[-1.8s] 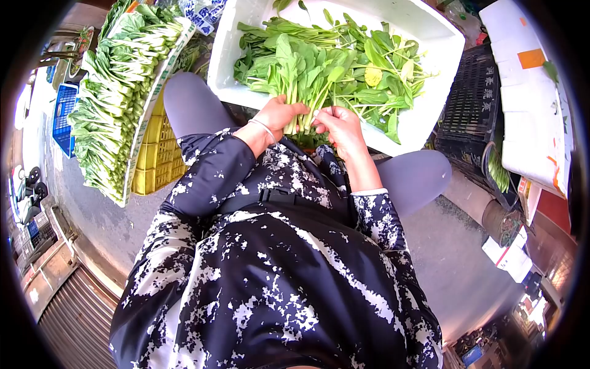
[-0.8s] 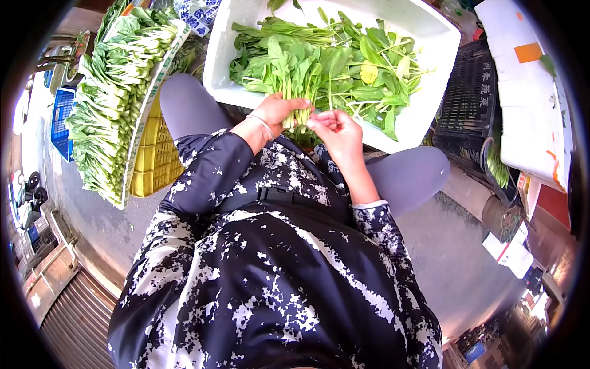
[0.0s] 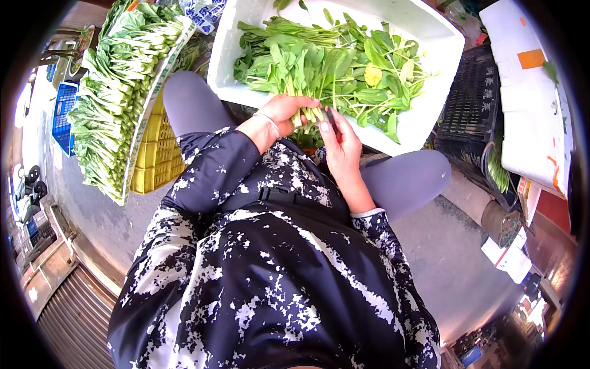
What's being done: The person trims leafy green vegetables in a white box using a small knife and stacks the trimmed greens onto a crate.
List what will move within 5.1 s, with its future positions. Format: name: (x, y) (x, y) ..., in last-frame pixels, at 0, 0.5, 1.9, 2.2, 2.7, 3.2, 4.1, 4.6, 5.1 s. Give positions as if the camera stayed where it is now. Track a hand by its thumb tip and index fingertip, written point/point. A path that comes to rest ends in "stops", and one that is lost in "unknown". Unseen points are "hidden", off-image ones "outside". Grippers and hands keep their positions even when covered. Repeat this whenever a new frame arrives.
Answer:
small black knife: (330, 117) (319, 115) (379, 98) (352, 82) (279, 51) (170, 32) hidden hidden (378, 75)
thick bunch of leafy greens: (301, 79) (297, 79) (291, 79) (293, 79) (328, 30) (127, 23) (91, 136) stops
left hand: (315, 103)/(317, 101) (314, 97)/(317, 99) (287, 103)/(268, 87) (288, 108)/(278, 103) (311, 82)/(306, 61) (157, 74)/(109, 64) (83, 152)/(69, 154) (58, 224)/(56, 207) outside
right hand: (322, 125)/(329, 109) (316, 124)/(327, 103) (367, 101)/(376, 100) (300, 97)/(311, 106) (320, 71)/(318, 67) (161, 50)/(165, 50) (277, 46)/(277, 41) (357, 76)/(358, 78) (373, 75)/(371, 76)

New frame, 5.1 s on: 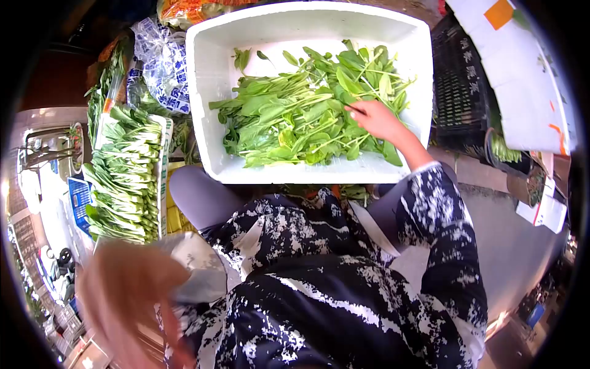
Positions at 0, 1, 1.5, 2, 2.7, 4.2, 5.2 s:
small black knife: (354, 109) (364, 100) (308, 159) (297, 113) (295, 97) hidden hidden
pile of long-stemmed leafy greens: (278, 113) (278, 113) (273, 114) (268, 116) (265, 113) (252, 81) (261, 86)
left hand: (210, 120)/(214, 104) (310, 137)/(295, 106) (270, 158)/(258, 118) (262, 118)/(254, 92) (276, 112)/(295, 126) (262, 92)/(277, 87) (261, 129)/(242, 126)
right hand: (349, 113)/(349, 112) (367, 104)/(368, 108) (305, 165)/(305, 164) (296, 119)/(300, 122) (286, 107)/(293, 112) (252, 65)/(270, 44) (277, 82)/(275, 82)

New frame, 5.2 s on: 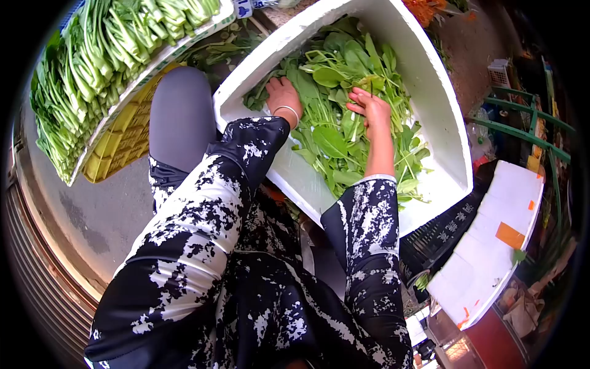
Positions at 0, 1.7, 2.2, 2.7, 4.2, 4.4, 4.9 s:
small bunch of leafy greens: hidden hidden hidden hidden (371, 222) (368, 215) (358, 205)
left hand: (293, 101)/(280, 80) (364, 85)/(384, 54) unknown
right hand: (361, 95)/(355, 90) outside unknown

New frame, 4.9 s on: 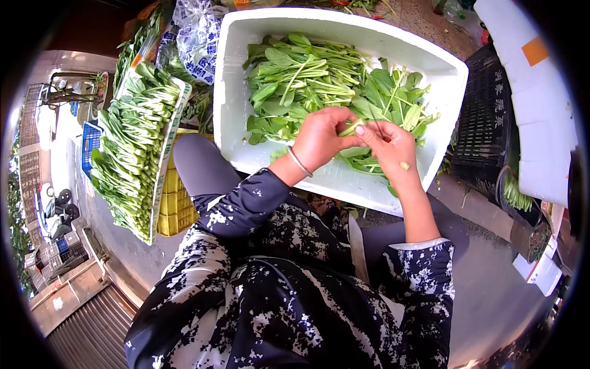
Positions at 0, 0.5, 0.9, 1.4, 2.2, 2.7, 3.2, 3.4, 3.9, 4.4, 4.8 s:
small black knife: (377, 127) (392, 123) (388, 116) (390, 112) (354, 106) (356, 111) (373, 105) (363, 100) (357, 123) (346, 130) (377, 118)
small bunch of leafy greens: (318, 140) (291, 83) (282, 70) (296, 86) (317, 114) (325, 135) (324, 142) (325, 144) (293, 144) (310, 149) (265, 96)
left hand: (364, 145)/(350, 125) (320, 83)/(308, 71) (302, 62)/(295, 59) (315, 88)/(307, 74) (331, 111)/(331, 102) (343, 128)/(333, 115) (344, 133)/(340, 120) (346, 136)/(340, 123) (319, 140)/(318, 132) (336, 152)/(335, 141) (298, 92)/(288, 81)
right hand: (359, 128)/(360, 122) (391, 137)/(400, 139) (383, 123)/(392, 116) (387, 117)/(393, 112) (354, 114)/(354, 94) (361, 113)/(356, 99) (370, 113)/(376, 107) (363, 114)/(365, 105) (349, 141)/(352, 135) (337, 140)/(338, 137) (369, 125)/(379, 116)

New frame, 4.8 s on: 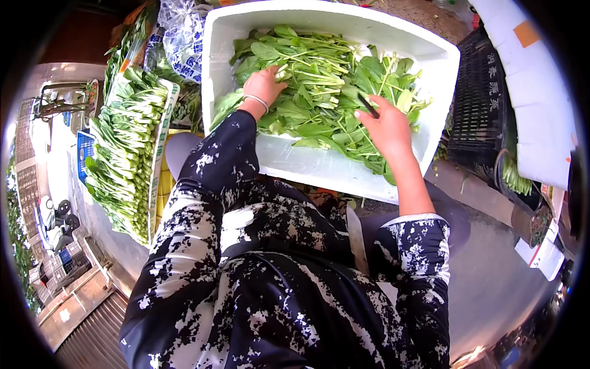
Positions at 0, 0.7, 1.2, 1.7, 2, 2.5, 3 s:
small black knife: (368, 105) (329, 105) hidden hidden hidden (329, 100) (304, 131)
small bunch of leafy greens: (254, 90) (300, 118) (278, 131) (265, 130) (255, 130) (263, 133) (272, 153)
left hand: (286, 84)/(276, 74) (324, 113)/(318, 105) (299, 128)/(302, 117) (284, 128)/(276, 119) (269, 125)/(266, 118) (294, 131)/(289, 112) (301, 145)/(302, 132)
right hand: (360, 113)/(370, 103) (335, 111)/(332, 95) (351, 91)/(363, 92) (345, 87)/(349, 87) (309, 56)/(317, 53) (303, 111)/(303, 104) (304, 144)/(305, 119)

